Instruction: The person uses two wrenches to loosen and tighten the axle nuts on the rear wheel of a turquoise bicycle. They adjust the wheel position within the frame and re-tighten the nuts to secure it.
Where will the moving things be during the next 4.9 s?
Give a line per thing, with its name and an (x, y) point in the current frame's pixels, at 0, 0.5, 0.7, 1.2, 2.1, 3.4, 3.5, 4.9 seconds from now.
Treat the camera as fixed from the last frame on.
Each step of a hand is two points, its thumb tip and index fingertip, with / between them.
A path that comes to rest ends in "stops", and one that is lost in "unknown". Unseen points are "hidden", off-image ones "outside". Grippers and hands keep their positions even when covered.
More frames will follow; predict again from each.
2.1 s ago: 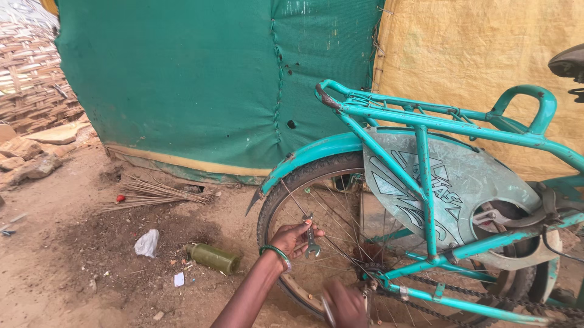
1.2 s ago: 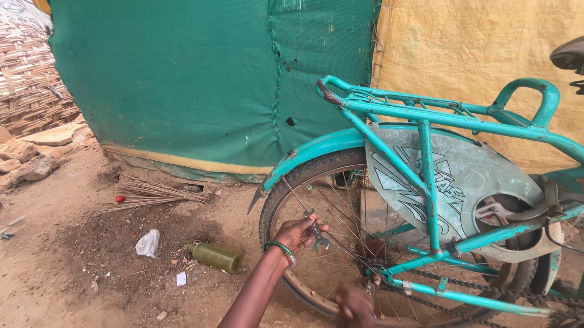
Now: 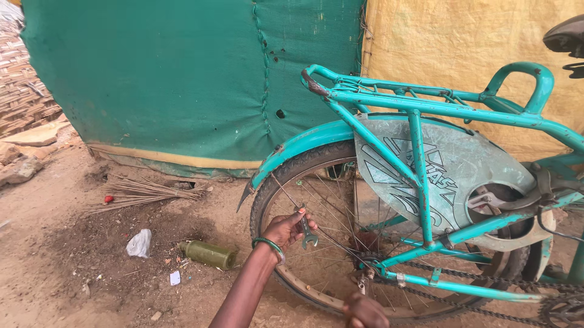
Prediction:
silver open-ended wrench: (306, 227) (305, 227) (305, 230) (301, 225) (296, 233) (310, 210) (308, 205) (293, 209)
silver open-ended wrench: (362, 287) (358, 290) (319, 259) (335, 258) (478, 295) (521, 301) (524, 304) (527, 301)
left hand: (304, 210)/(309, 218) (301, 211)/(307, 219) (302, 211)/(308, 219) (297, 208)/(304, 215) (299, 218)/(302, 226) (307, 194)/(319, 203) (302, 188)/(315, 196) (300, 196)/(300, 202)
right hand: (344, 302)/(342, 296) (342, 303)/(339, 296) (325, 275)/(327, 270) (338, 268)/(338, 262) (447, 289)/(432, 280) (494, 297)/(478, 292) (495, 299)/(479, 293) (504, 301)/(482, 286)

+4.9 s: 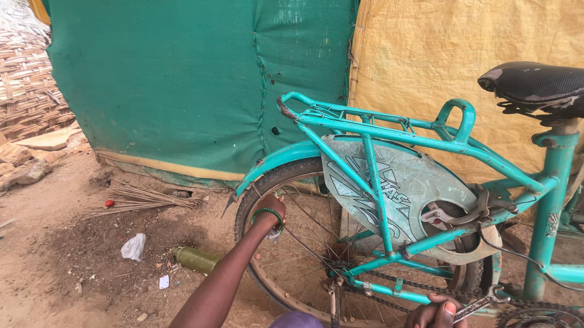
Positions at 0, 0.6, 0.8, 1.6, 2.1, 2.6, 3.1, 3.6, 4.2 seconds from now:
silver open-ended wrench: (276, 217) (303, 273) (307, 267) (307, 258) (307, 255) (312, 254) (318, 254) (313, 255) (312, 255)
silver open-ended wrench: (473, 308) (480, 311) (492, 313) (474, 308) (465, 302) (437, 298) (444, 304) (439, 299) (351, 282)
left hand: (283, 205)/(283, 210) (308, 280)/(305, 277) (313, 267)/(309, 267) (313, 252)/(307, 255) (312, 255)/(310, 257) (315, 255)/(315, 258) (321, 254)/(321, 259) (316, 258)/(315, 261) (314, 259)/(313, 260)
right hand: (453, 308)/(436, 294) (460, 312)/(446, 304) (472, 309)/(454, 303) (461, 304)/(443, 298) (449, 299)/(432, 295) (421, 299)/(405, 295) (429, 302)/(413, 300) (423, 299)/(408, 295) (349, 288)/(344, 296)

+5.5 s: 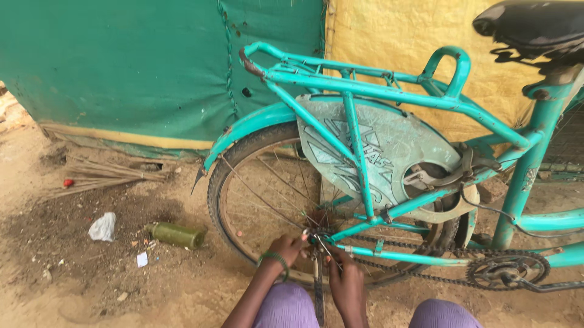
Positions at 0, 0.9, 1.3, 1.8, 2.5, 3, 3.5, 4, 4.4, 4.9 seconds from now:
silver open-ended wrench: (296, 247) (294, 235) (294, 233) (294, 235) (297, 235) (299, 236) (303, 239) (298, 242) (289, 253) (278, 266)
silver open-ended wrench: (328, 252) (340, 251) (342, 250) (342, 251) (342, 250) (343, 250) (344, 249) (344, 249) (340, 248) (354, 256)
left hand: (305, 234)/(302, 252) (298, 226)/(303, 235) (296, 225)/(302, 232) (297, 227)/(301, 234) (299, 225)/(303, 235) (300, 226)/(305, 234) (302, 226)/(307, 234) (297, 227)/(302, 235) (284, 256)/(286, 263) (278, 250)/(282, 256)
right hand: (330, 259)/(332, 250) (344, 257)/(343, 250) (349, 257)/(346, 252) (348, 258)/(345, 253) (349, 255)/(346, 253) (349, 256)/(346, 253) (349, 254)/(346, 251) (348, 253)/(346, 252) (346, 255)/(344, 250) (361, 263)/(357, 260)

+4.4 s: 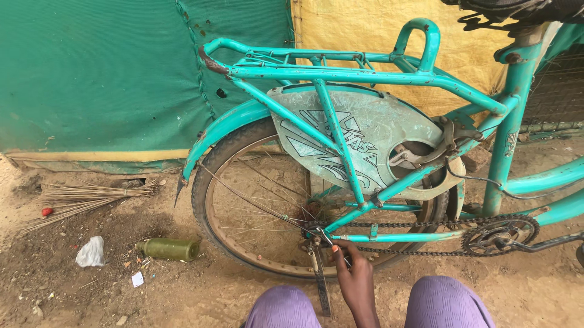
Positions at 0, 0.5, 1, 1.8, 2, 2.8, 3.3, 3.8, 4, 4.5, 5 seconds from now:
silver open-ended wrench: (282, 254) (273, 268) (202, 230) (289, 202) (293, 198) (290, 191) (261, 195) (271, 209) (270, 213) (284, 235) (275, 229)
silver open-ended wrench: (331, 243) (346, 249) (350, 252) (339, 198) (352, 200) (356, 217) (360, 225) (344, 232) (342, 234) (335, 239) (333, 240)
left hand: (278, 257)/(281, 264) (272, 251)/(276, 257) (192, 214)/(200, 224) (301, 199)/(296, 205) (301, 196)/(297, 203) (304, 182)/(304, 190) (268, 199)/(269, 202) (278, 214)/(278, 215) (276, 224)/(276, 222) (290, 232)/(282, 233) (283, 226)/(279, 229)
right hand: (338, 250)/(335, 244) (354, 256)/(350, 253) (358, 260)/(355, 253) (351, 210)/(348, 201) (367, 215)/(355, 200) (363, 232)/(364, 225) (371, 240)/(368, 232) (353, 247)/(349, 238) (353, 247)/(349, 239) (345, 252)/(344, 245) (345, 253)/(340, 244)

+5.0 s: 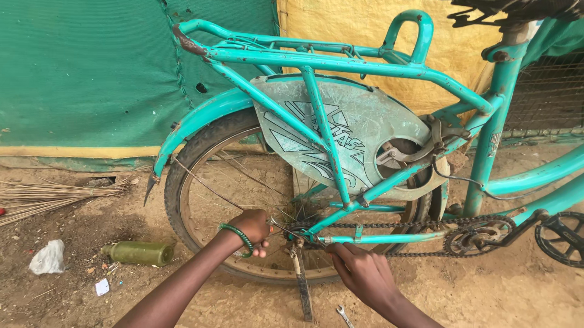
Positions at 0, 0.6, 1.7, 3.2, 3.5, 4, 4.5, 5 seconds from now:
silver open-ended wrench: (260, 233) (274, 236) (283, 223) (302, 225) (296, 230) (298, 235) (300, 228) (301, 223)
silver open-ended wrench: (323, 244) (325, 245) (366, 264) (353, 266) (320, 273) (356, 276) (358, 271) (349, 273)
bicycle rear wheel: (294, 207) (294, 207) (289, 203) (292, 205) (289, 204) (289, 204) (291, 203) (282, 201)
left hand: (269, 230)/(265, 233) (280, 234)/(272, 244) (278, 244)/(276, 248) (297, 238)/(292, 249) (290, 235)/(288, 237) (297, 228)/(297, 231) (292, 234)/(291, 237) (289, 233)/(289, 236)
right hand: (335, 258)/(330, 249) (335, 256)/(331, 242) (371, 279)/(372, 266) (351, 278)/(356, 276) (319, 279)/(321, 280) (353, 285)/(357, 285) (353, 278)/(356, 280) (345, 283)/(348, 281)

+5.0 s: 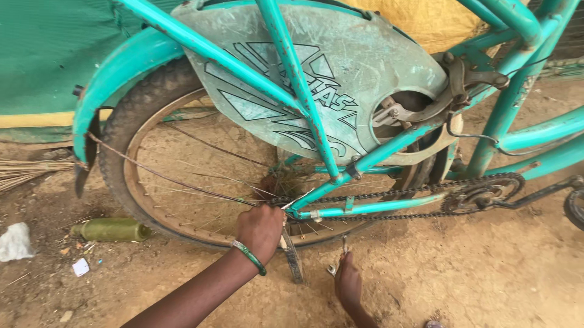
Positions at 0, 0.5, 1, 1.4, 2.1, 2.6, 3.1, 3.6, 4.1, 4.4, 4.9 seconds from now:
silver open-ended wrench: (287, 207) (289, 205) (289, 205) (281, 204) (284, 205) (286, 205) (271, 201) (279, 204) stops
silver open-ended wrench: (345, 246) (370, 232) (341, 246) (359, 227) (328, 242) (327, 241) (341, 238) (327, 241) (313, 244) (320, 249) (328, 251)
bicycle rear wheel: (268, 169) (268, 170) (271, 169) (268, 169) (270, 168) (264, 170) (271, 168) (272, 171) (274, 175) (277, 173) (280, 176)
left hand: (273, 220)/(273, 223) (272, 220)/(269, 224) (287, 207)/(286, 212) (274, 215)/(274, 218) (296, 202)/(296, 199) (254, 221)/(259, 215) (267, 214)/(263, 226) (273, 221)/(266, 237) (271, 225)/(261, 235) (266, 223)/(257, 229) (264, 220)/(254, 222)
right hand: (341, 258)/(345, 255) (362, 243)/(374, 237) (338, 256)/(343, 258) (355, 234)/(361, 229) (326, 250)/(332, 245) (325, 253)/(333, 246) (335, 248)/(340, 247) (348, 232)/(358, 227) (315, 256)/(323, 244) (319, 256)/(323, 255) (328, 261)/(333, 258)

